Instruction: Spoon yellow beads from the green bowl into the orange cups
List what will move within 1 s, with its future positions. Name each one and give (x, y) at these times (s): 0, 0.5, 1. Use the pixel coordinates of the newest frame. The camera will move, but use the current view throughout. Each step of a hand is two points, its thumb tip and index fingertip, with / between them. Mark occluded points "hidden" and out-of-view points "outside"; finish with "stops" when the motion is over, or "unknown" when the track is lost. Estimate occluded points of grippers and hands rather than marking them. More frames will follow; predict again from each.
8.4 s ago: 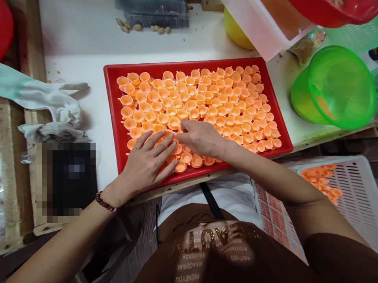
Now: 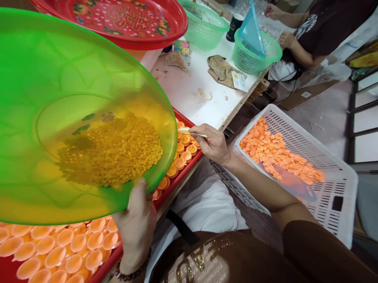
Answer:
green plastic bowl: (81, 113) (80, 114) (76, 126)
small pale spoon: (188, 131) (177, 140) (194, 125)
right hand: (192, 136)/(186, 136) (177, 132)/(180, 136) (195, 119)/(194, 123)

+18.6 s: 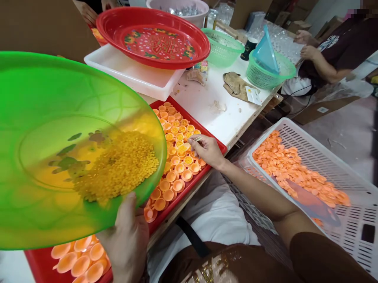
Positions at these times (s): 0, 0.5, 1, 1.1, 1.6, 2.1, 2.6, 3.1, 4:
green plastic bowl: (66, 149) (88, 137) (64, 137) (64, 144) (67, 144) (50, 148) (45, 156) (52, 151) (45, 167)
small pale spoon: (190, 144) (173, 149) (174, 142) (178, 142) (171, 142) (165, 141) (167, 139) (154, 156) (177, 142)
left hand: (135, 189)/(116, 181) (153, 186)/(133, 174) (129, 194)/(104, 181) (128, 196)/(102, 185) (134, 192)/(114, 185) (126, 195)/(104, 190) (116, 199)/(87, 193) (131, 196)/(107, 188) (114, 204)/(78, 201)
right hand: (188, 140)/(189, 144) (173, 144)/(173, 147) (174, 131)/(178, 138) (177, 134)/(180, 140) (172, 136)/(171, 140) (166, 129)/(171, 136) (166, 138)/(166, 140) (150, 144)/(158, 150) (176, 132)/(180, 138)

